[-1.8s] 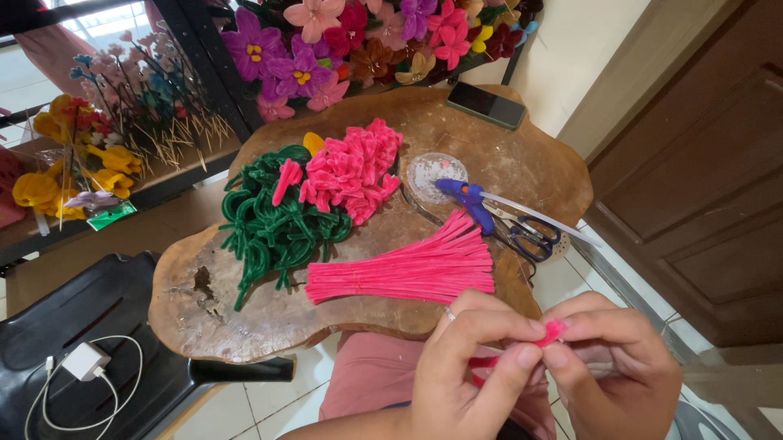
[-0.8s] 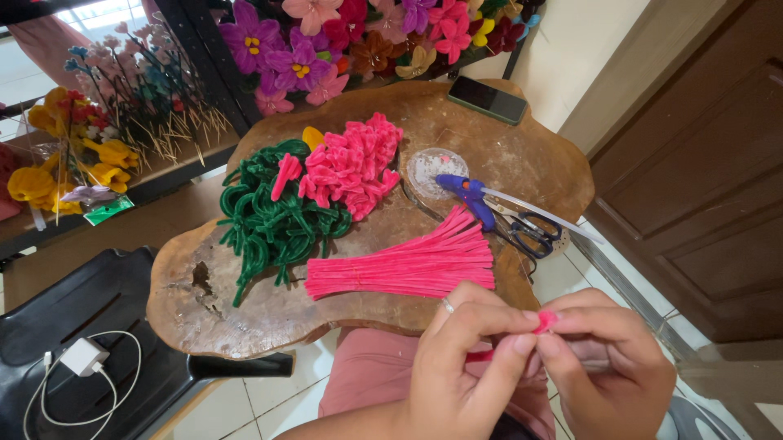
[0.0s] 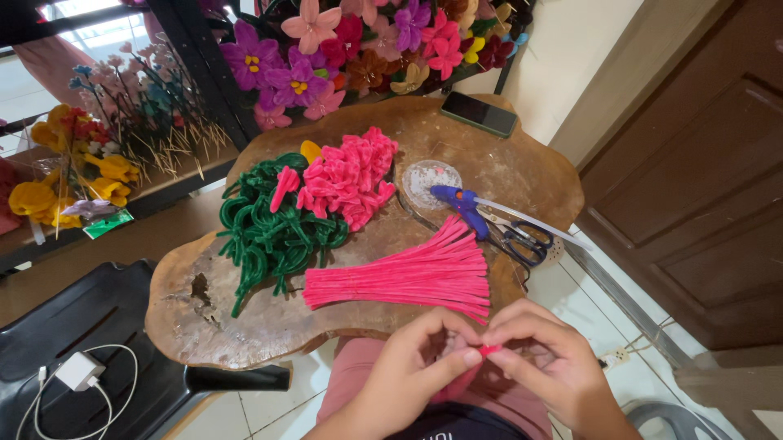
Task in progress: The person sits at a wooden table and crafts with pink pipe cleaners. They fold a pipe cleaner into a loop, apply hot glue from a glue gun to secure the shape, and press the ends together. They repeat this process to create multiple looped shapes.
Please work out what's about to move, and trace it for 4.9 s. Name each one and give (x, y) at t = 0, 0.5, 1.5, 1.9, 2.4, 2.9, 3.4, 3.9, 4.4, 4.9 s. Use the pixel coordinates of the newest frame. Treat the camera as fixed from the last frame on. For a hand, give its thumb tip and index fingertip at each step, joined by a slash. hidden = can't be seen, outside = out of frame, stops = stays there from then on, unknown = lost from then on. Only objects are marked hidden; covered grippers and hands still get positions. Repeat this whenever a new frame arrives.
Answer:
pink pipe cleaner: (480, 357) (465, 376) (478, 360) (476, 365) (476, 376) (472, 362) (451, 338) (483, 320) (465, 305) (496, 327)
left hand: (476, 353)/(475, 342) (478, 356)/(476, 390) (474, 356)/(477, 387) (474, 366)/(474, 393) (475, 380)/(474, 404) (465, 363)/(466, 389) (331, 284)/(342, 270) (473, 355)/(476, 347) (450, 342)/(453, 341) (478, 376)/(479, 400)
right hand: (492, 354)/(484, 346) (490, 361)/(488, 354) (493, 358)/(485, 333) (485, 361)/(485, 367) (483, 370)/(477, 372) (482, 360)/(461, 338) (522, 338)/(517, 341) (474, 347)/(467, 360) (472, 346)/(473, 340) (487, 367)/(485, 345)

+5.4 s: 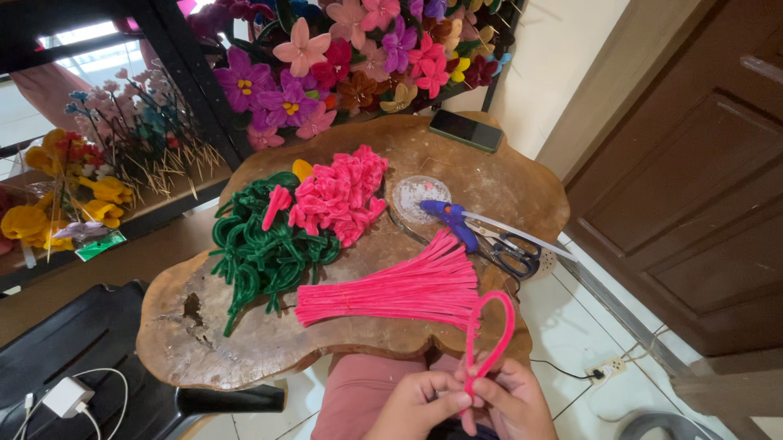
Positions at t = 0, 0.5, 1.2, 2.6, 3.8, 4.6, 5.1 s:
pink pipe cleaner: (487, 342) (489, 357) (491, 359) (492, 362) (495, 364) (496, 366) (483, 357)
left hand: (471, 397)/(476, 404) (481, 417)/(480, 428) (483, 421)/(483, 424) (480, 423)/(485, 423) (485, 429)/(490, 426) (485, 431)/(489, 429) (479, 419)/(483, 422)
right hand: (474, 385)/(471, 375) (490, 367)/(486, 368) (504, 343)/(491, 344) (507, 327)/(496, 331) (514, 315)/(511, 321) (514, 316)/(510, 317) (492, 377)/(465, 366)

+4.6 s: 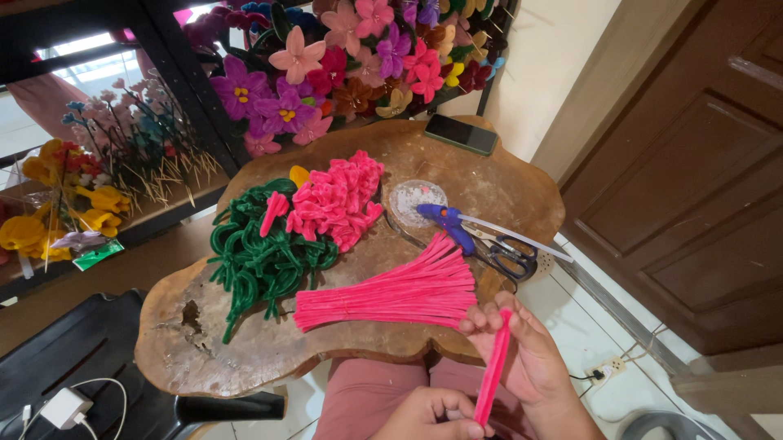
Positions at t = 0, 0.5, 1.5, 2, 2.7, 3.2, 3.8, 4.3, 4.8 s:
pink pipe cleaner: (494, 367) (481, 358) (479, 344) (474, 356) (474, 346) (467, 359) (469, 344) (473, 362) (489, 385)
left hand: (484, 431)/(489, 429) (478, 420)/(482, 422) (469, 408)/(470, 408) (477, 424)/(472, 425) (473, 401)/(466, 407) (475, 365)/(486, 373) (466, 357)/(484, 367) (471, 371)/(483, 399) (488, 396)/(501, 426)
right hand: (510, 316)/(507, 317) (490, 376)/(463, 367) (460, 394)/(461, 390) (476, 378)/(460, 374) (471, 328)/(469, 330) (463, 340)/(467, 346) (480, 323)/(478, 323) (481, 348)/(470, 339) (496, 362)/(489, 365)

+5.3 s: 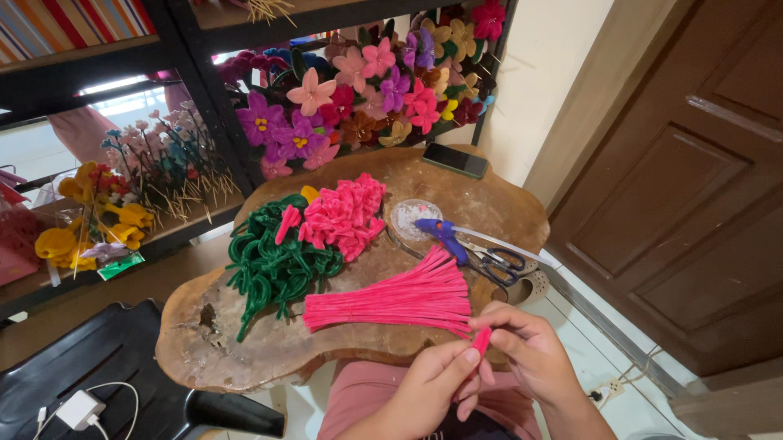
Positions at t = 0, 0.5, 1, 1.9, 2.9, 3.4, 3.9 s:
pink pipe cleaner: (481, 343) (476, 348) (471, 352) (482, 370) (476, 331) (439, 352) (429, 361)
left hand: (478, 351)/(490, 378) (476, 354)/(483, 377) (473, 359)/(475, 373) (482, 374)/(494, 396) (446, 344)/(447, 332) (410, 318)/(424, 313) (410, 327)/(419, 322)
right hand: (493, 334)/(473, 326) (481, 338)/(476, 342) (475, 342)/(476, 355) (492, 360)/(476, 358) (535, 318)/(535, 313) (463, 395)/(463, 381) (463, 270)/(467, 255)

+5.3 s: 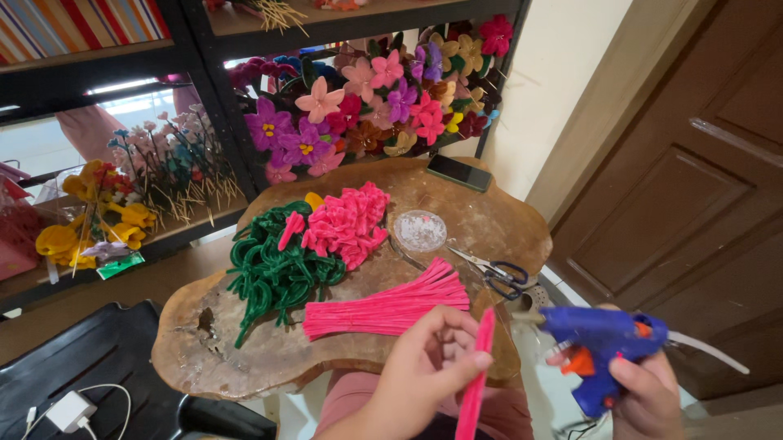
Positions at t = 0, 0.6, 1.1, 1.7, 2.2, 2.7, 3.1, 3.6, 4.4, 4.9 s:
pink pipe cleaner: (476, 373) (499, 379) (500, 371) (504, 389) (454, 387) (451, 386) (451, 404) (435, 423) (440, 346) (446, 361)
blue hot glue gun: (602, 342) (636, 373) (645, 382) (628, 374) (585, 370) (520, 398) (511, 418) (474, 424) (514, 326) (477, 319)
left hand: (486, 361)/(477, 336) (504, 397)/(499, 359) (497, 393)/(496, 363) (508, 407)/(494, 384) (464, 372)/(452, 362) outside/(511, 364) outside/(517, 382) (475, 439)/(501, 396) (494, 386)/(471, 315) (496, 376)/(487, 331)
right hand: (615, 366)/(594, 313) (673, 404)/(611, 337) (696, 425)/(629, 405) (680, 417)/(653, 405) (606, 414)/(557, 369) outside/(496, 375) (505, 401)/(512, 393) (619, 413)/(606, 413) (529, 366)/(539, 326) (565, 379)/(550, 328)

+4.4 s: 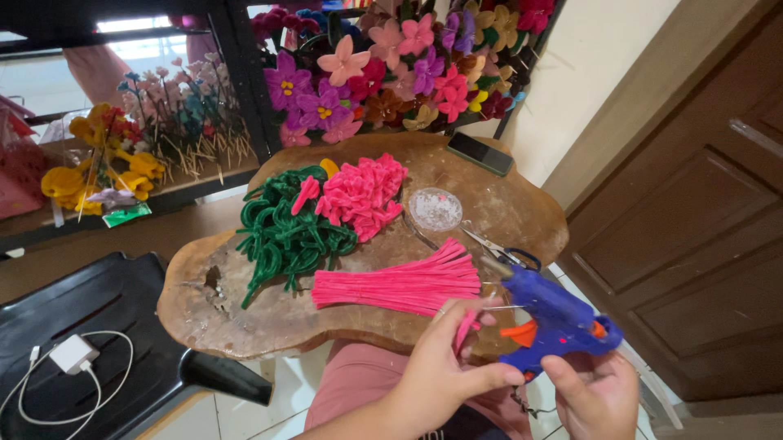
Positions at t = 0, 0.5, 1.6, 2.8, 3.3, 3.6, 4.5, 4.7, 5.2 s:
pink pipe cleaner: (464, 331) (469, 348) hidden hidden hidden hidden (469, 346) (462, 338) (456, 375)
blue hot glue gun: (553, 320) (518, 311) (537, 360) (531, 361) (522, 357) (515, 359) (592, 342) (601, 341) (621, 385)
left hand: (520, 378)/(497, 303) (522, 368)/(514, 321) (532, 417)/(526, 377) (530, 411)/(532, 383) (524, 410)/(520, 382) (521, 411)/(523, 372) (478, 350)/(489, 360) (465, 344)/(474, 347) (467, 323)/(498, 331)
right hand: (546, 359)/(559, 320) (595, 378)/(579, 324) (649, 424)/(637, 399) (632, 407)/(622, 387) (617, 398)/(611, 384) (618, 399)/(608, 384) (602, 367)/(566, 308) (610, 366)/(567, 331) (601, 412)/(569, 381)

